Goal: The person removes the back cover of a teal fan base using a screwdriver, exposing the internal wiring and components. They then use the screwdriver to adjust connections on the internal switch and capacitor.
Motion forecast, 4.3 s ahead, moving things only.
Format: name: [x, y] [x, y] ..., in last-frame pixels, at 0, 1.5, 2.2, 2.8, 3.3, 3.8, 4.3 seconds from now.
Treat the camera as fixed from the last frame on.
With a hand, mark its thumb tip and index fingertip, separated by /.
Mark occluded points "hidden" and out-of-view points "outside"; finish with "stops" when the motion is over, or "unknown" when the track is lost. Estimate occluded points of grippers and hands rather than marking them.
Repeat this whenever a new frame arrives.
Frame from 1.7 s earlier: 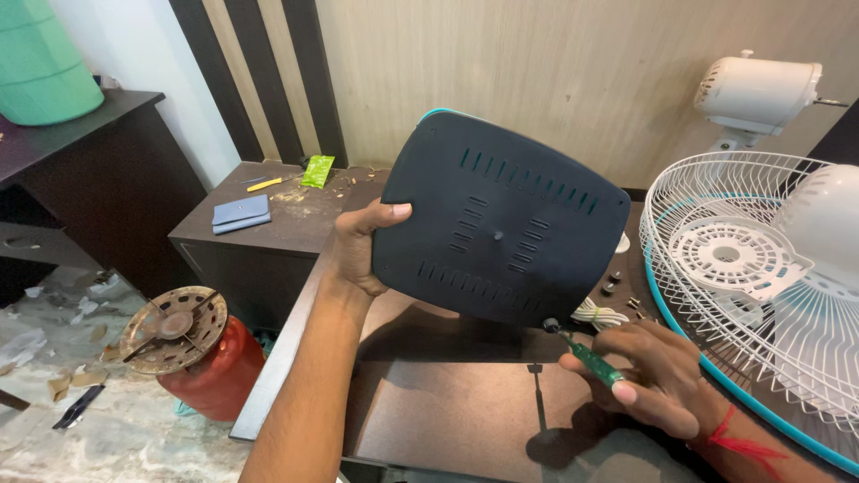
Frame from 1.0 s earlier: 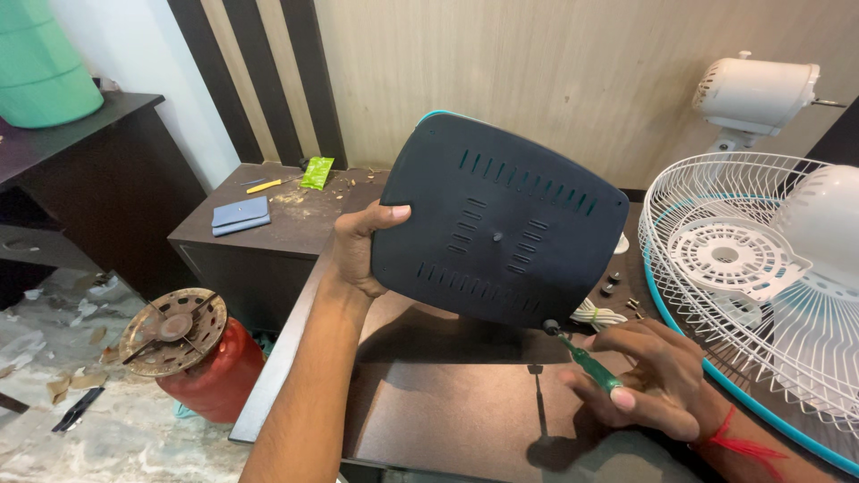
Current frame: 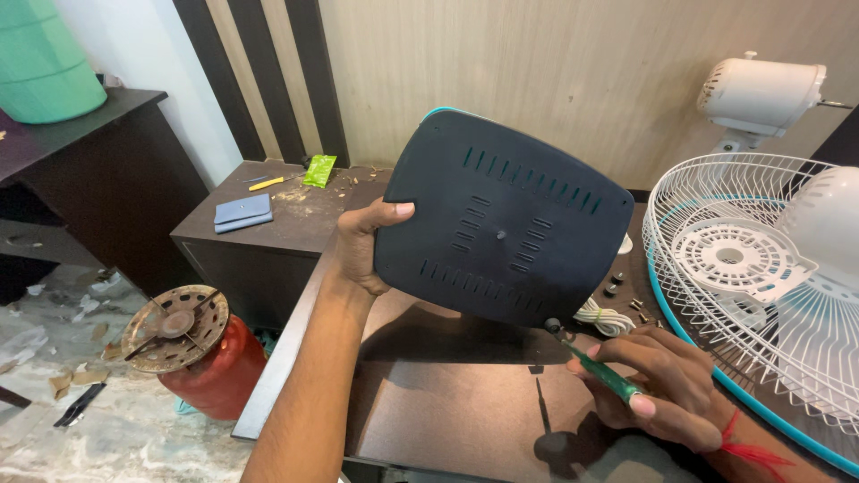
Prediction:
green screwdriver: [600, 372] [585, 372] [583, 377] [579, 360] [581, 364] [634, 380] [606, 383]
right hand: [573, 369]/[646, 382] [585, 389]/[609, 379] [559, 347]/[562, 325] [551, 344]/[560, 323] [550, 344]/[556, 325] [612, 354]/[615, 367] [571, 368]/[590, 364]

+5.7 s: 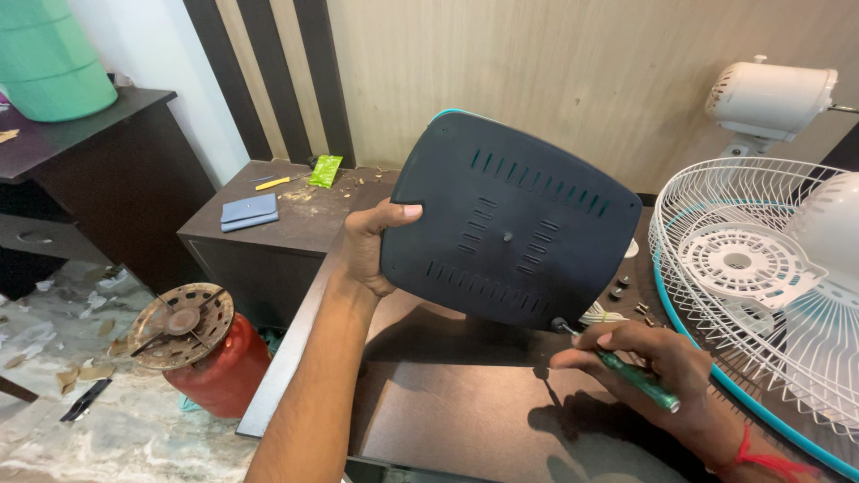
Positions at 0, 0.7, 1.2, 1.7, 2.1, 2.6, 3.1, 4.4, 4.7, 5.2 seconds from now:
green screwdriver: [620, 368] [604, 381] [604, 382] [607, 381] [604, 378] [597, 373] [594, 375] [596, 379] [604, 385] [644, 367]
right hand: [570, 377]/[615, 334] [580, 379]/[631, 387] [576, 377]/[638, 391] [578, 379]/[638, 392] [568, 369]/[617, 361] [588, 377]/[607, 370] [583, 398]/[587, 378] [575, 388]/[573, 389] [579, 388]/[592, 357] [626, 346]/[623, 333]

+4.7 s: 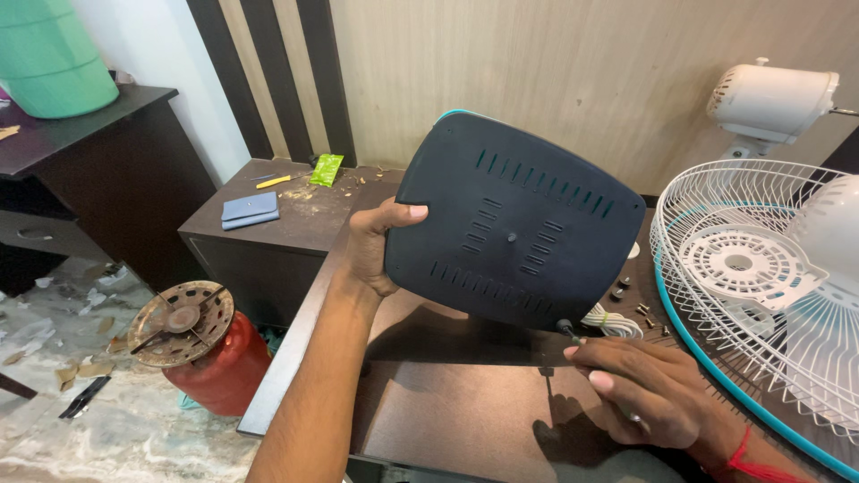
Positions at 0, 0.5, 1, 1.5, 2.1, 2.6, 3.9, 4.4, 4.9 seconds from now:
green screwdriver: [607, 386] [647, 369] [596, 370] [592, 364] [620, 350] [647, 325] [697, 312] [656, 263] [656, 248]
small black rubber foot: [564, 326] [563, 327] [562, 327] [561, 331] [573, 329] hidden [576, 342] stops
right hand: [581, 389]/[595, 359] [628, 348]/[626, 335] [564, 348]/[560, 321] [559, 352]/[563, 325] [569, 341]/[574, 317] [579, 340]/[583, 324] [643, 309]/[650, 298] [645, 293]/[636, 279] [621, 250]/[633, 252]

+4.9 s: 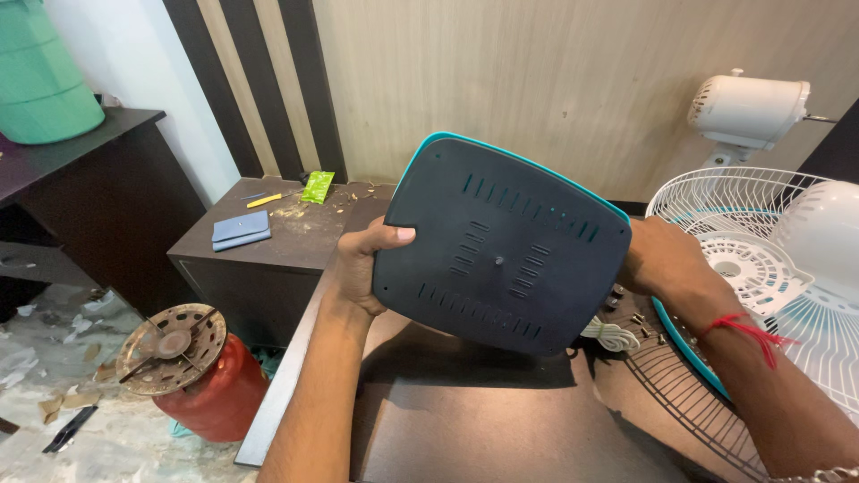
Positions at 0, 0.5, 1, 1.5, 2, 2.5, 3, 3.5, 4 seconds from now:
teal fan base with stand and motor: [501, 241] [501, 241] [499, 243] [497, 245] [496, 244] [495, 233] [479, 243] [490, 249] [495, 250]
dark vented cover plate: [499, 250] [501, 250] [499, 251] [496, 253] [496, 255] [509, 320] [602, 310] [704, 176] outside
green screwdriver: [645, 256] [644, 243] [643, 229] [683, 230] [684, 259] [685, 267] [764, 243] outside hidden
left hand: [400, 233]/[434, 216] [401, 235]/[436, 217] [400, 234]/[436, 215] [398, 235]/[433, 220] [397, 234]/[428, 217] [365, 204]/[422, 218] [373, 197]/[429, 206] [374, 202]/[427, 210] [380, 205]/[433, 207]
right hand: [611, 258]/[622, 260] [614, 267]/[624, 262] [651, 254]/[649, 255] [618, 249]/[633, 246] [613, 262]/[625, 256] [626, 271]/[625, 269] [725, 233]/[703, 226] outside outside

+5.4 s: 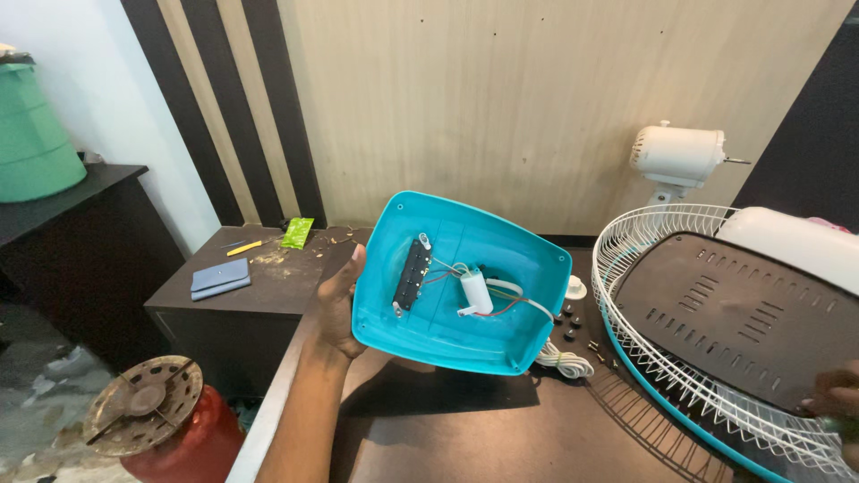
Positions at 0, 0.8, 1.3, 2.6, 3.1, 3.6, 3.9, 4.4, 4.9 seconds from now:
teal fan base with stand and motor: [459, 284] [462, 284] [457, 292] [435, 315] [451, 312] [465, 313] [461, 313] [463, 320] [440, 328]
dark vented cover plate: [735, 317] [711, 334] [653, 317] stops
green screwdriver: [846, 427] [720, 322] [620, 239] hidden hidden [515, 226] [525, 211] [540, 208] [530, 205]
left hand: [355, 249]/[405, 250] [358, 247]/[401, 250] [375, 281]/[406, 263] [337, 329]/[358, 295] [357, 336]/[365, 282] [374, 337]/[390, 299] [374, 321]/[397, 289] [385, 301]/[397, 270] [374, 298]/[378, 272]
right hand: [794, 368]/[793, 352] [748, 325]/[747, 312] [593, 230]/[580, 241] [458, 267]/[464, 267] [456, 267]/[471, 263] [469, 227]/[501, 216] [475, 214]/[514, 198] [483, 211]/[531, 192] [469, 217]/[524, 195]

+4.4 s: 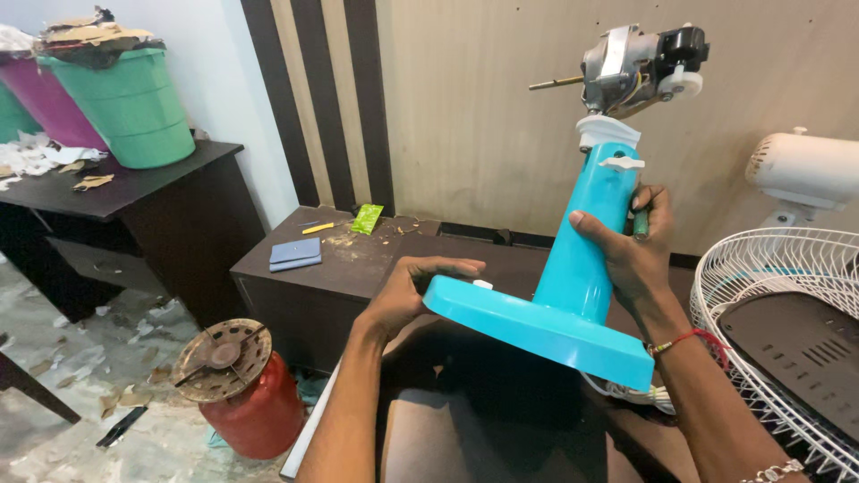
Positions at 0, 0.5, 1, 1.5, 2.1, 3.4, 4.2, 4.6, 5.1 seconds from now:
teal fan base with stand and motor: [540, 329] [512, 334] [528, 354] [545, 372] [534, 382] [529, 373] [534, 371] stops
green screwdriver: [642, 220] [631, 215] [632, 226] [598, 248] [560, 267] [681, 219] [641, 441] [629, 471] [605, 471]
left hand: [458, 298]/[474, 269] [445, 294]/[450, 267] [436, 332]/[461, 299] [392, 386]/[438, 343] [383, 404]/[494, 318] [396, 401]/[488, 287] [415, 368]/[496, 284] [427, 370]/[497, 285] [424, 370]/[497, 290]
right hand: [575, 217]/[631, 201] [558, 221]/[625, 204] [564, 231]/[622, 212] [546, 254]/[581, 234] [519, 274]/[544, 262] [643, 201]/[651, 211] [612, 428]/[628, 418] [604, 449]/[610, 451] [579, 456]/[588, 455]

